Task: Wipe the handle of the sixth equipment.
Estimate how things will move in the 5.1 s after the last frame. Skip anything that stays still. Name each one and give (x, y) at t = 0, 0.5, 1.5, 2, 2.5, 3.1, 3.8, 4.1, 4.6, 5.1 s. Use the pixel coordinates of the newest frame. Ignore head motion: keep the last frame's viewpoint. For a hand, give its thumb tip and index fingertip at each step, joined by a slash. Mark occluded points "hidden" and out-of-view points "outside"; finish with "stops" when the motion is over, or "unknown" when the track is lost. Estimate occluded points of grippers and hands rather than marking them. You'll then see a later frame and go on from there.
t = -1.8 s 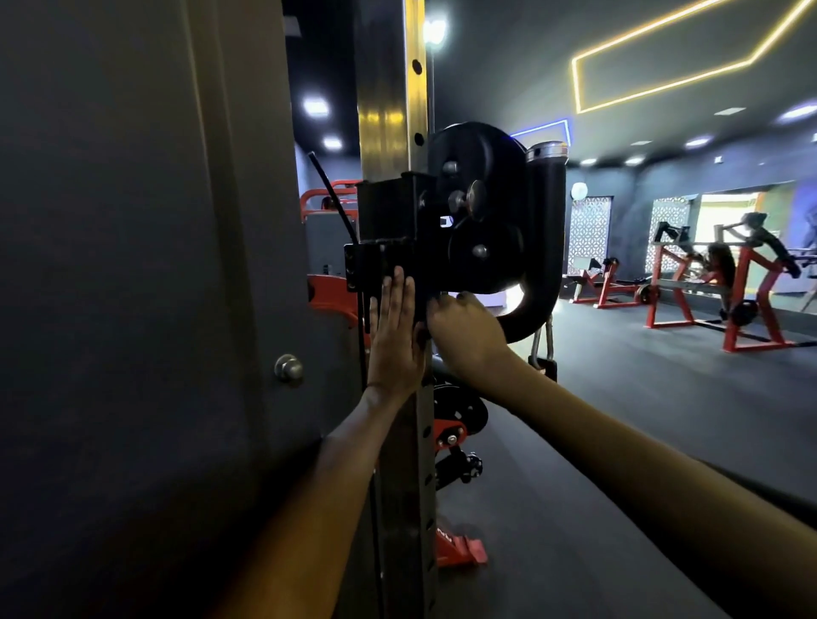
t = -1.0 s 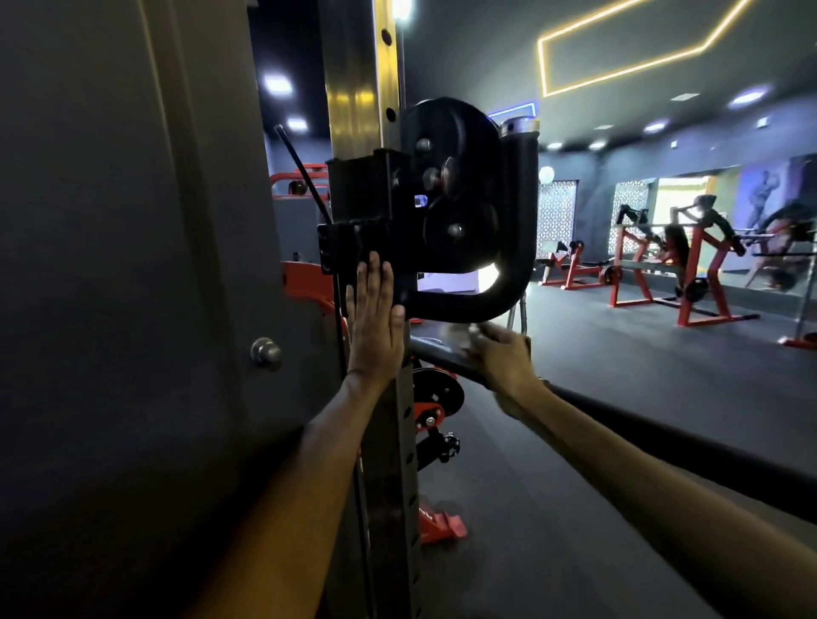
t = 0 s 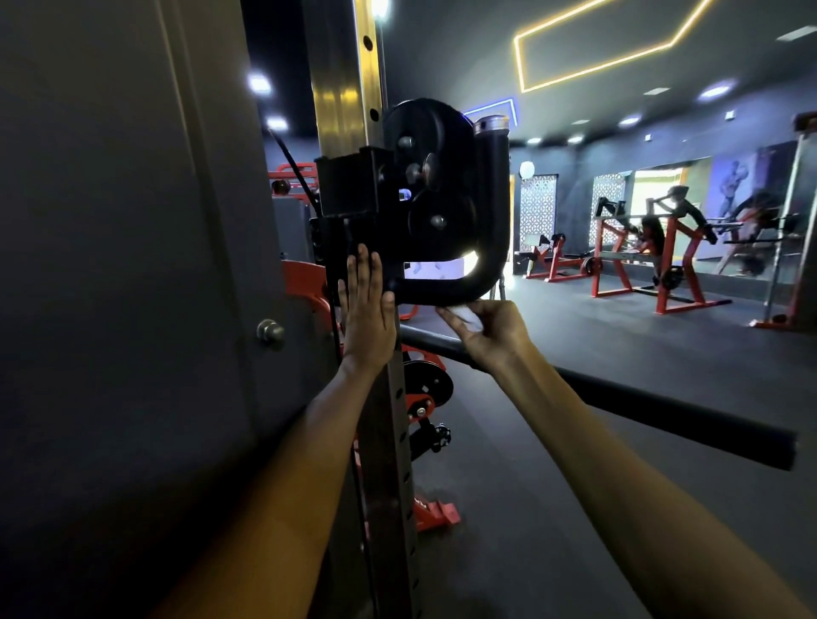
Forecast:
crumpled white wipe: (466, 316) (497, 212) (466, 260) (432, 305) (425, 319) (536, 174) (503, 163) (489, 159) (514, 161) (429, 319)
right hand: (467, 315)/(452, 293) (504, 239)/(510, 170) (460, 305)/(465, 296) (467, 336)/(434, 318) (418, 317)/(407, 298) (540, 185)/(532, 167) (488, 254)/(479, 253) (523, 193)/(506, 131) (514, 173)/(506, 147) (429, 321)/(418, 297)

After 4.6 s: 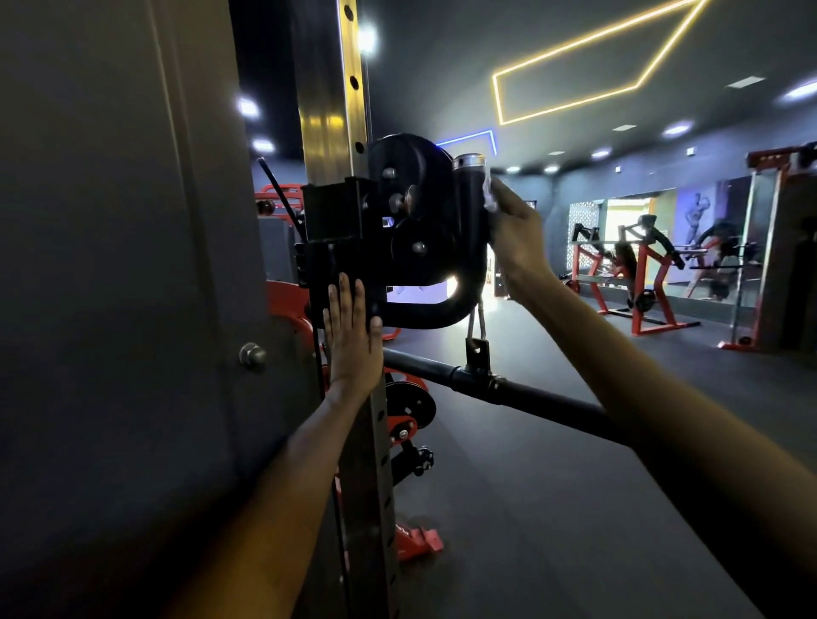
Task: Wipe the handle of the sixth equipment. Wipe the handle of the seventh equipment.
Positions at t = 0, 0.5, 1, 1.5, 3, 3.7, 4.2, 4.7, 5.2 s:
crumpled white wipe: (489, 194) (409, 342) (454, 328) (507, 422) (804, 483) (613, 364) (533, 335) (470, 318) (420, 305)
left hand: (370, 316)/(350, 280) (370, 314)/(351, 279) (369, 316)/(351, 283) (435, 408)/(409, 374) (759, 478)/(719, 460) (598, 367)/(580, 364) (526, 340)/(512, 342) (463, 322)/(453, 324) (418, 314)/(408, 315)
right hand: (489, 205)/(481, 181) (410, 344)/(399, 320) (445, 336)/(435, 321) (515, 435)/(511, 420) (810, 482)/(815, 488) (616, 363)/(619, 366) (534, 334)/(536, 336) (471, 317)/(472, 319) (421, 306)/(423, 305)

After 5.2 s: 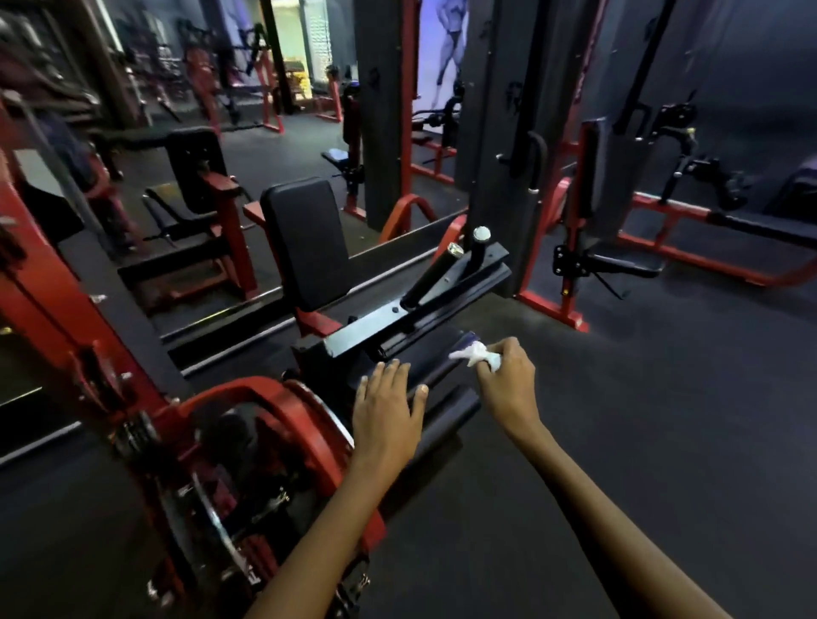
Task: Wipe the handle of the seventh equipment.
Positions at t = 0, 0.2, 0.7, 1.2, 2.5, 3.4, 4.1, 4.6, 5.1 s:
crumpled white wipe: (476, 355) (467, 313) (456, 249) (402, 307) (434, 257) (427, 302) (453, 244) (445, 275) (439, 304)
left hand: (420, 382)/(403, 357) (419, 341)/(402, 321) (384, 313)/(378, 308) (387, 315)/(377, 307) (390, 321)/(382, 304) stops
right hand: (483, 359)/(489, 359) (475, 315)/(472, 308) (450, 267)/(446, 260) (430, 324)/(407, 310) (449, 281)/(436, 260) (427, 304)/(419, 297) (447, 246)/(445, 243) (412, 282)/(417, 289) (447, 305)/(436, 297)

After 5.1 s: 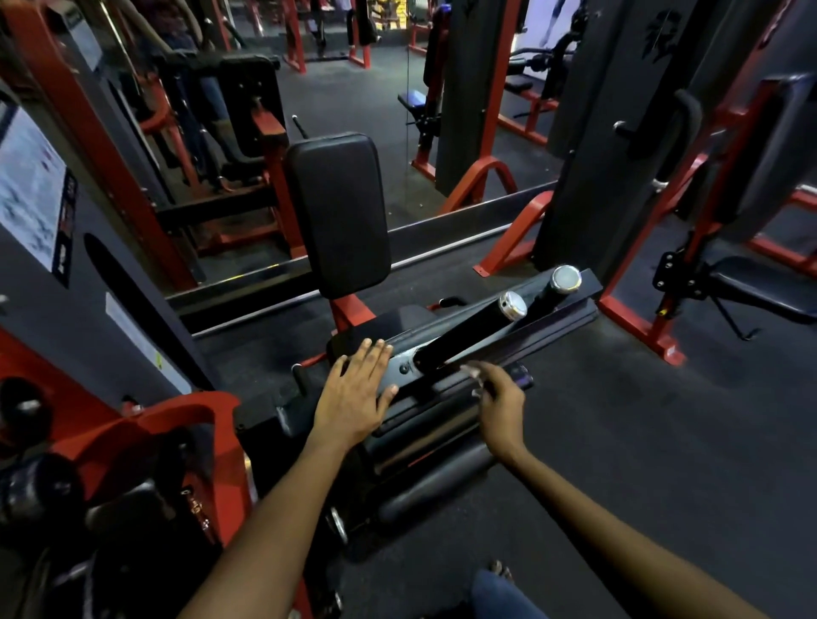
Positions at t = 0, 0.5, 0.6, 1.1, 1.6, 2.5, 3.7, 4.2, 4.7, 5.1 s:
crumpled white wipe: (471, 373) (473, 350) (474, 351) (522, 328) (669, 374) (609, 274) (564, 314) (567, 307) (562, 308) (558, 308)
left hand: (391, 387)/(382, 354) (393, 389)/(382, 357) (396, 389)/(382, 357) (399, 383)/(377, 346) (557, 429)/(525, 380) (510, 312)/(484, 318) (501, 325)/(478, 322) stops
right hand: (483, 378)/(470, 361) (520, 307)/(498, 294) (517, 301)/(501, 289) (519, 322)/(525, 299) (683, 375)/(666, 362) (611, 280)/(600, 257) (576, 317)/(564, 311) (562, 301)/(564, 296) (563, 307)/(554, 299) (561, 305)/(557, 300)

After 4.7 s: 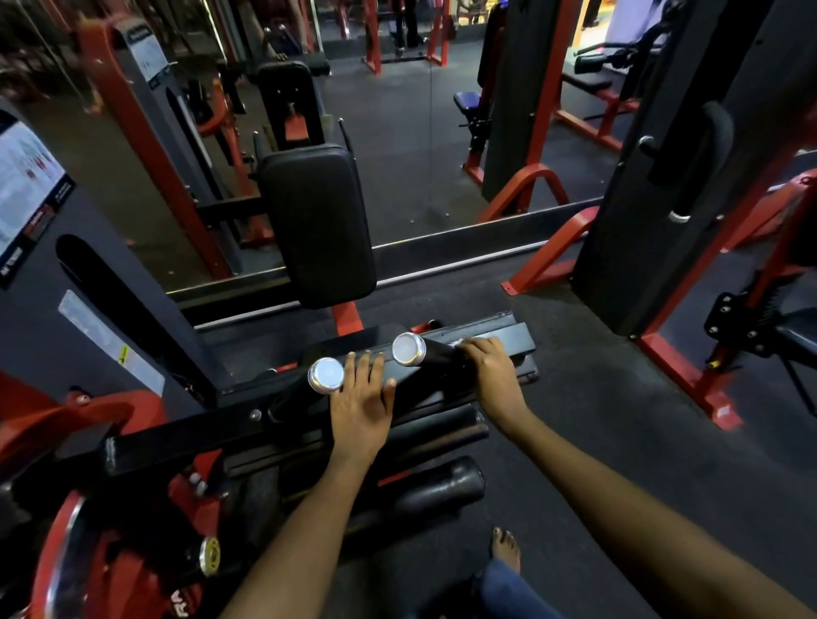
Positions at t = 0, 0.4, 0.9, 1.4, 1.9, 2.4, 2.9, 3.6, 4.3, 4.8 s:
crumpled white wipe: (449, 372) (453, 370) (432, 365) (424, 352) (416, 340) (408, 327) (452, 355) (502, 388) outside outside
left hand: (386, 379)/(374, 368) (387, 379)/(374, 367) (385, 380)/(374, 366) (387, 380)/(376, 368) (389, 381)/(376, 366) (389, 381)/(377, 363) (389, 381)/(376, 371) (396, 382)/(377, 354) outside/(661, 566) outside/(808, 503)
right hand: (467, 368)/(462, 355) (457, 366)/(454, 360) (437, 366)/(428, 345) (443, 334)/(425, 342) (423, 358)/(429, 368) (408, 333)/(390, 344) (471, 368)/(455, 341) (501, 394)/(499, 378) outside outside

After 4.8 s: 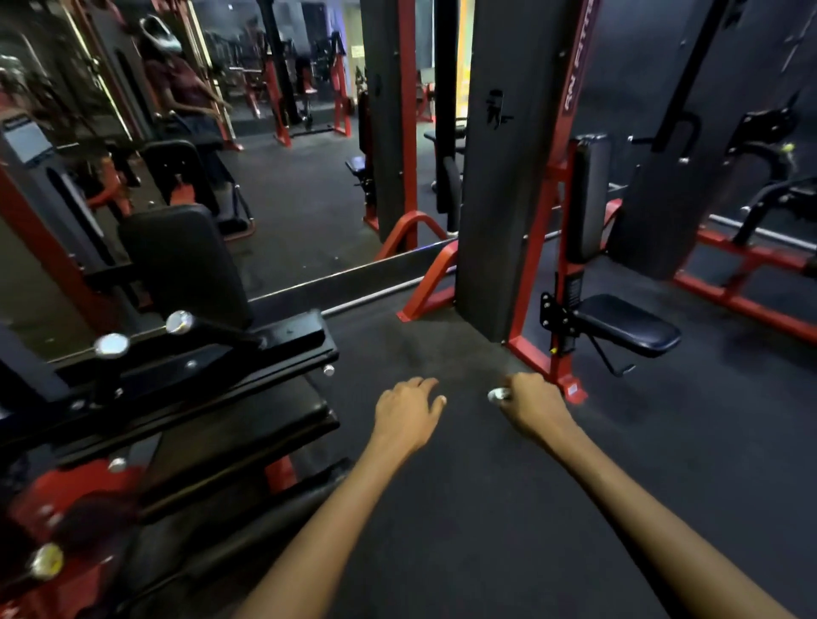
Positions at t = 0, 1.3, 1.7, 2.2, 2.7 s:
crumpled white wipe: (499, 394) (343, 245) (270, 254) (201, 285) (159, 344)
left hand: (441, 395)/(433, 378) (335, 255)/(322, 262) (269, 259)/(262, 271) (213, 296)/(202, 310) (180, 368)/(168, 384)
right hand: (497, 389)/(507, 390) (341, 245)/(346, 247) (269, 254)/(272, 256) (203, 283)/(201, 288) (162, 341)/(161, 349)

